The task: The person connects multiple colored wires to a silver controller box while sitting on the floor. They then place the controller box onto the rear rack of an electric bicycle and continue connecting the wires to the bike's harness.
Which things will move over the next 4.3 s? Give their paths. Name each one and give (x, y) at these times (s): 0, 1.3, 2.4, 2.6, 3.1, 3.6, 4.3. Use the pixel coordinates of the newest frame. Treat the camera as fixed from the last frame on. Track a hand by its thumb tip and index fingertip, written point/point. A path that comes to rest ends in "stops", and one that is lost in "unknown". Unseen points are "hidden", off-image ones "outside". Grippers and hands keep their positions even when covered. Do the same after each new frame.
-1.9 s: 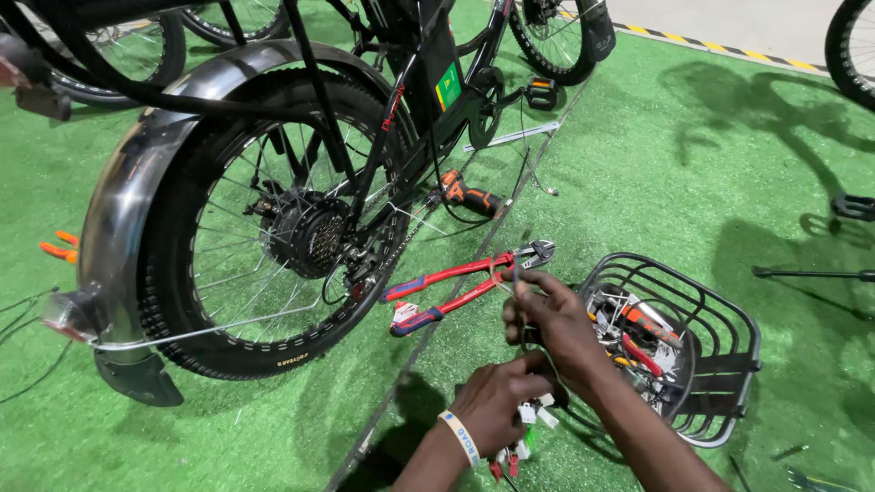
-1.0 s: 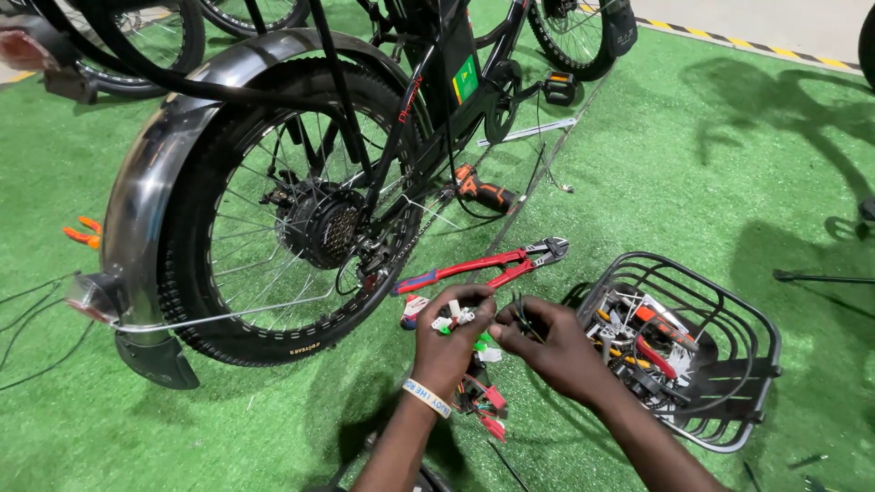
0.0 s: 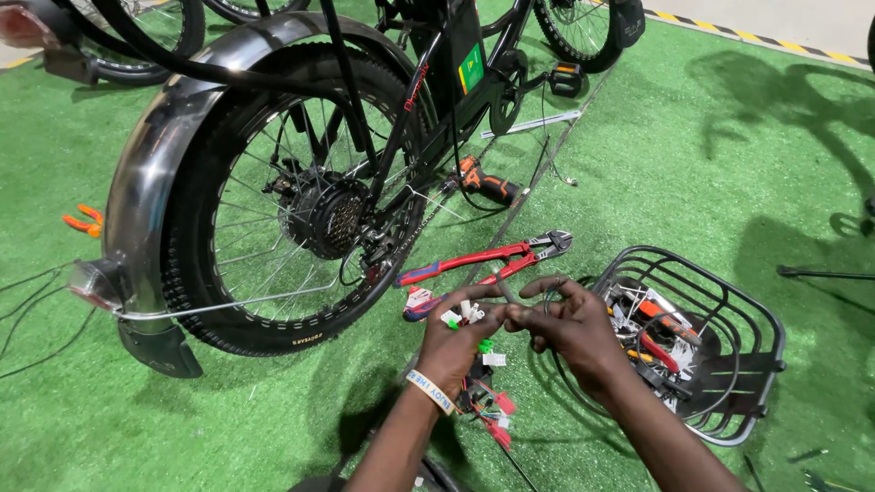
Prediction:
silver controller box with colored wires: (474, 383) (487, 397) (496, 361) (497, 355) (497, 329) (502, 318) (489, 365)
black cable with colored wire ends: (539, 312) (542, 367) (554, 359) (552, 366) (542, 363) (544, 358) (541, 380)
left hand: (497, 313)/(492, 291) (515, 347)/(507, 290) (497, 311)/(499, 308) (482, 298)/(486, 299) (467, 288)/(477, 292) (460, 290)/(458, 272) (503, 319)/(499, 309)
right hand: (517, 314)/(524, 292) (500, 331)/(485, 317) (535, 290)/(527, 274) (526, 305)/(507, 308) (526, 291)/(517, 292) (541, 280)/(528, 280) (515, 312)/(515, 289)

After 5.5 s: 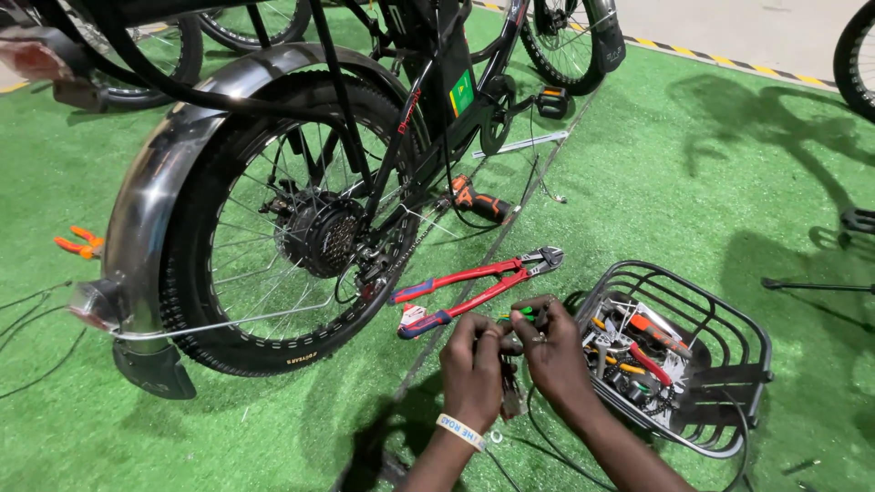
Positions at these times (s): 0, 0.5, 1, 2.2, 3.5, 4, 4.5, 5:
silver controller box with colored wires: (507, 376) (459, 316) (419, 292) (416, 285) (392, 303) (407, 305) (413, 307) (412, 321)
black cable with colored wire ends: (530, 396) (524, 409) (537, 390) (548, 397) (553, 411) (556, 419) (546, 417) (547, 419)
left hand: (490, 336)/(500, 338) (481, 312)/(498, 311) (456, 303)/(472, 310) (476, 303)/(471, 299) (450, 296)/(466, 292) (456, 299)/(464, 296) (472, 307)/(476, 304) (484, 322)/(483, 315)
right hand: (511, 317)/(512, 314) (490, 339)/(492, 329) (516, 335)/(538, 294) (493, 332)/(492, 330) (503, 338)/(499, 337) (496, 328)/(494, 337) (502, 328)/(501, 334) (507, 336)/(505, 344)

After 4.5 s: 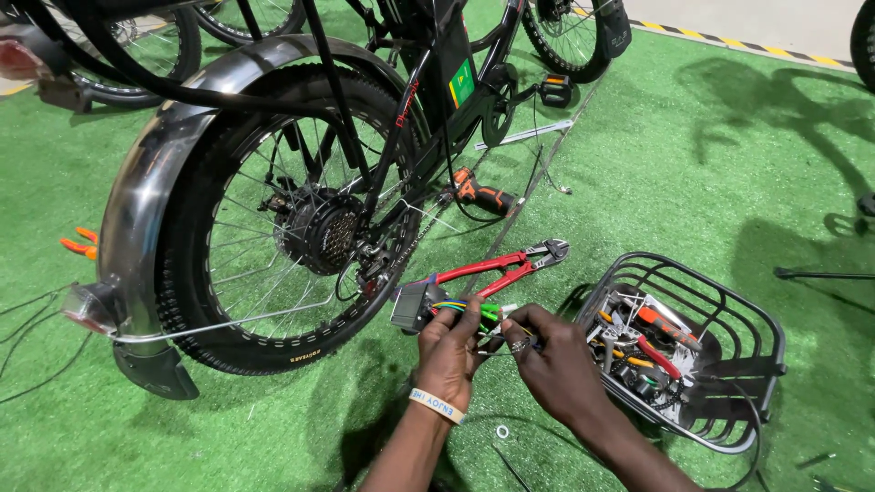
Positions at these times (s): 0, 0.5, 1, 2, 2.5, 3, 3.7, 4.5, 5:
silver controller box with colored wires: (416, 306) (415, 321) (401, 311) (401, 315) (405, 320) (408, 326) (417, 317) (418, 318) (419, 304)
black cable with colored wire ends: (552, 417) (553, 419) (548, 386) (548, 409) stops
left hand: (475, 306)/(479, 302) (488, 321)/(487, 313) (494, 329)/(484, 317) (480, 322)/(481, 308) (462, 307)/(469, 293) (458, 313)/(472, 291) (467, 308)/(476, 305) (469, 308)/(480, 307) (477, 309)/(491, 311)
right hand: (506, 327)/(505, 332) (511, 335)/(509, 343) (519, 339)/(515, 344) (507, 358)/(502, 343) (513, 333)/(506, 340) (510, 328)/(503, 333) (511, 327)/(507, 347) (509, 334)/(508, 352) (513, 333)/(517, 352)

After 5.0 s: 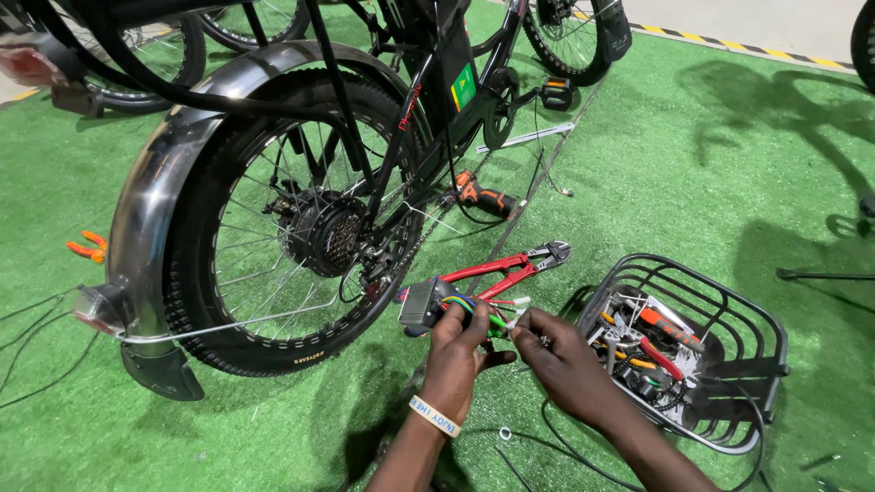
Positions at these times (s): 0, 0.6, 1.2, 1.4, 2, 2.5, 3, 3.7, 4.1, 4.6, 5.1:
silver controller box with colored wires: (422, 303) (447, 324) (430, 309) (430, 320) (430, 322) (430, 314) (432, 312) (430, 310) (432, 305) (440, 306) (441, 303)
black cable with colored wire ends: (545, 406) (563, 426) (548, 401) (545, 390) (550, 411) stops
left hand: (481, 309)/(494, 311) (504, 329)/(504, 326) (469, 307)/(487, 314) (451, 307)/(476, 302) (467, 305)/(476, 301) (474, 306)/(483, 304) (472, 302)/(484, 304) (468, 302)/(479, 295) (477, 307)/(487, 300) (483, 308)/(492, 308) (499, 317)/(505, 312)
right hand: (517, 332)/(520, 352) (521, 343)/(525, 354) (522, 330)/(510, 343) (529, 313)/(509, 301) (516, 332)/(510, 351) (512, 331)/(511, 355) (518, 331)/(512, 349) (503, 346)/(503, 341) (513, 334)/(510, 352) (517, 335)/(518, 357) (525, 336)/(526, 358)

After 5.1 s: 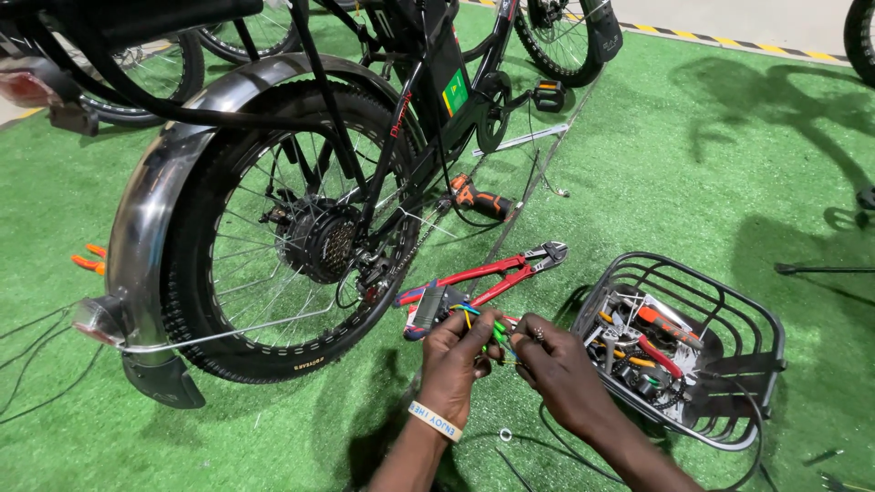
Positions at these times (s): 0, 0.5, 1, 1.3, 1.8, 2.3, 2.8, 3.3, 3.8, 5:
silver controller box with colored wires: (433, 307) (434, 325) (426, 319) (403, 320) (449, 331) (447, 316) (499, 329) (485, 353) (479, 344) (441, 343)
black cable with colored wire ends: (541, 411) (542, 429) (544, 384) (546, 368) (540, 395) (556, 399) (558, 402) (552, 399) (543, 395) (531, 382)
left hand: (491, 320)/(498, 315) (498, 337)/(500, 332) (458, 310)/(471, 302) (436, 306)/(445, 308) (439, 312)/(441, 335) (472, 319)/(474, 354) (490, 335)/(504, 356) (501, 336)/(493, 329) (462, 311)/(472, 318) (395, 303)/(409, 308)
right hand: (517, 338)/(519, 361) (507, 361)/(496, 352) (524, 318)/(516, 319) (555, 296)/(543, 289) (535, 310)/(526, 316) (523, 298)/(525, 331) (522, 305)/(517, 302) (512, 336)/(504, 328) (520, 299)/(531, 328) (510, 335)/(505, 307)

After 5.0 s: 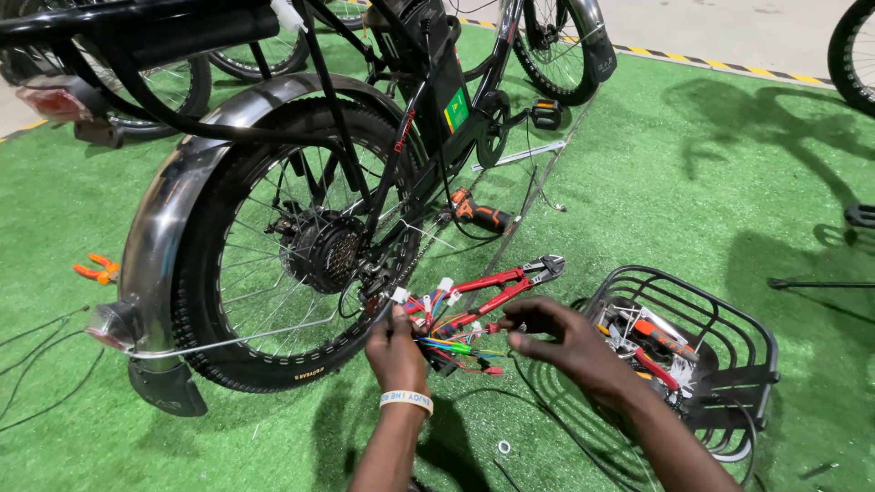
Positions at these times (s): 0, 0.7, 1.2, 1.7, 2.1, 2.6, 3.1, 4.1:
silver controller box with colored wires: (442, 351) (485, 417) (465, 412) (465, 412) (465, 412) (520, 429) (510, 374) (468, 382)
black cable with colored wire ends: (530, 390) (566, 433) (566, 433) (566, 433) (566, 433) (566, 433) (571, 396) (543, 415)
left hand: (396, 312)/(409, 317) (481, 325)/(492, 325) (457, 318)/(462, 322) (466, 308)/(468, 312) (476, 342)/(476, 353) (546, 381)/(523, 371) (498, 338)/(494, 321) (439, 312)/(436, 292)
right hand: (510, 344)/(504, 317) (492, 345)/(489, 332) (479, 351)/(481, 348) (478, 343)/(472, 347) (499, 330)/(489, 328) (546, 314)/(538, 310) (554, 306)/(552, 313) (534, 313)/(529, 321)

